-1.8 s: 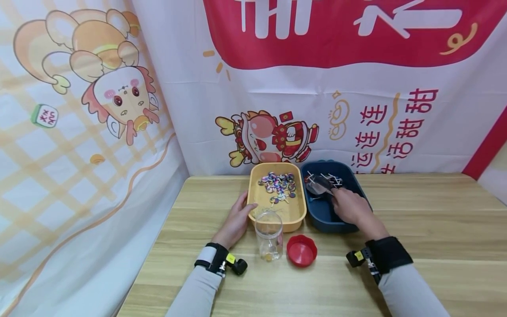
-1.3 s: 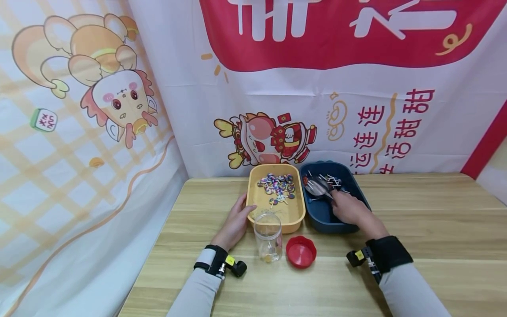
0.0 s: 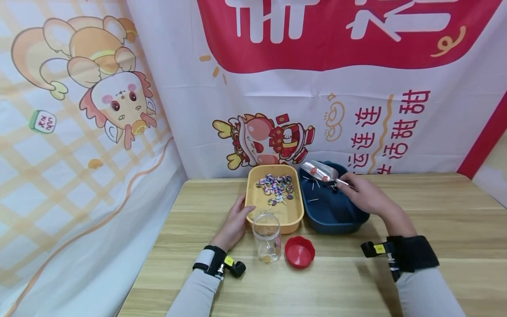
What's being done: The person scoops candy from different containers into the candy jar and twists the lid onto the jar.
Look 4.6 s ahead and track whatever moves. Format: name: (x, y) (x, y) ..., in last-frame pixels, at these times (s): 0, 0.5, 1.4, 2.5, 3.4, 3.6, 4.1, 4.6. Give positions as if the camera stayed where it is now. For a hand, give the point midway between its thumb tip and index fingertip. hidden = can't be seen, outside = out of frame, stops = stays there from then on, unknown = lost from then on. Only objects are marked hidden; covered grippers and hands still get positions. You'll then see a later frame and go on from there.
metal scoop: (324, 173) (321, 181) (309, 212) (355, 189) (342, 194) (340, 191) (321, 192) (319, 192)
red lollipop: (325, 178) (322, 187) (278, 218) hidden hidden hidden hidden hidden
right hand: (333, 185) (334, 189) (322, 214) (365, 193) (348, 201) (343, 199) (328, 203) (327, 205)

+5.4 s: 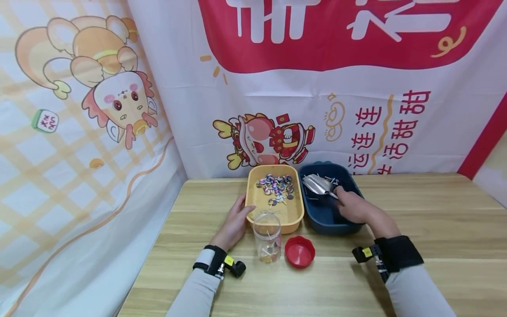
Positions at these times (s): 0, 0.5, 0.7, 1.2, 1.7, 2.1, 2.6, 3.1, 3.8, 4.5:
metal scoop: (320, 186) (318, 180) (318, 182) (308, 199) (306, 214) (306, 216) (307, 213) (330, 200) (341, 202) (320, 192)
dark lollipop: hidden hidden (318, 189) (315, 206) (309, 220) (294, 225) hidden hidden hidden hidden
right hand: (330, 200) (329, 191) (330, 194) (324, 204) (319, 215) (319, 216) (321, 215) (343, 202) (347, 202) (329, 199)

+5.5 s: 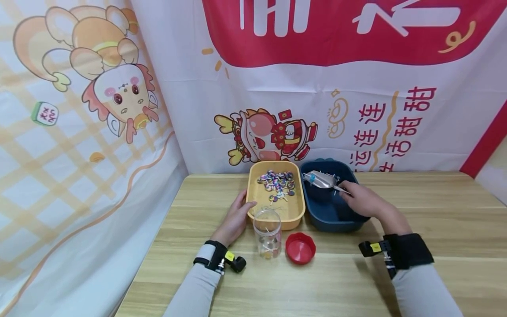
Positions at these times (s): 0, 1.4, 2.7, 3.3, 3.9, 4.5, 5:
metal scoop: (323, 181) (307, 203) (309, 210) (345, 179) (339, 195) (324, 189) (319, 187)
blue lollipop: (312, 180) (312, 210) hidden hidden hidden hidden hidden
right hand: (334, 191) (322, 206) (323, 211) (355, 187) (343, 198) (332, 196) (328, 197)

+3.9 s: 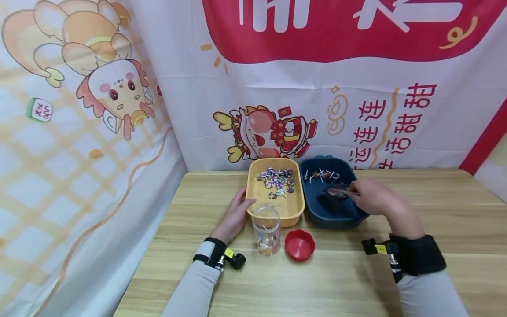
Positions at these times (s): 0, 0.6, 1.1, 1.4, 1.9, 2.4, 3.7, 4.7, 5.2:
metal scoop: (339, 193) (324, 186) (319, 184) (318, 183) (317, 184) (323, 188) (327, 166) (305, 209) (307, 208)
brown lollipops: hidden hidden hidden hidden hidden hidden (324, 170) (290, 216) hidden
right hand: (343, 195) (331, 194) (327, 195) (325, 197) (325, 193) (328, 194) (340, 179) (319, 209) (322, 207)

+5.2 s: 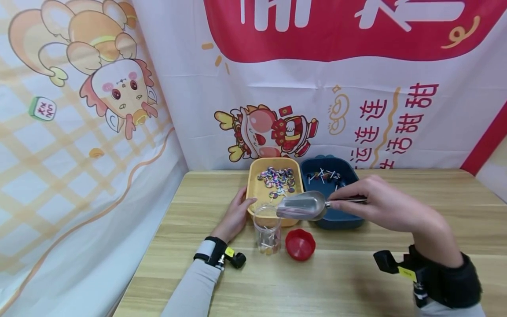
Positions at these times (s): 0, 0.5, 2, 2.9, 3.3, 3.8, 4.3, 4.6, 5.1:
metal scoop: (308, 207) (350, 205) (326, 187) (323, 183) (327, 176) (328, 168) (307, 206) (308, 212) (312, 208)
dark lollipop: hidden hidden hidden (314, 178) (317, 172) (333, 174) (313, 210) (301, 215) hidden
right hand: (324, 206) (361, 206) (332, 198) (333, 195) (337, 187) (345, 181) (324, 206) (322, 211) (328, 209)

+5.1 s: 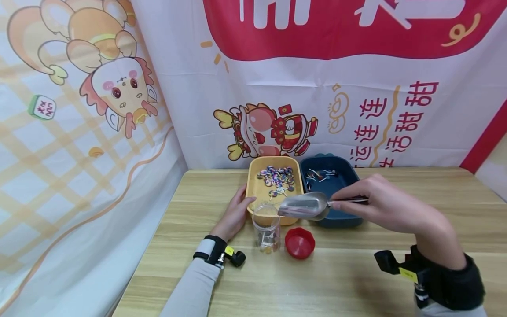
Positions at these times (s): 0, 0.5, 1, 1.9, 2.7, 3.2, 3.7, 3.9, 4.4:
metal scoop: (311, 206) (351, 178) (339, 195) (321, 187) (323, 179) (327, 167) (316, 183) (304, 203) (305, 208)
dark lollipop: hidden hidden hidden hidden hidden (331, 170) (323, 189) (305, 210) (266, 214)
right hand: (326, 207) (362, 184) (347, 194) (332, 197) (333, 190) (339, 177) (331, 189) (319, 204) (317, 208)

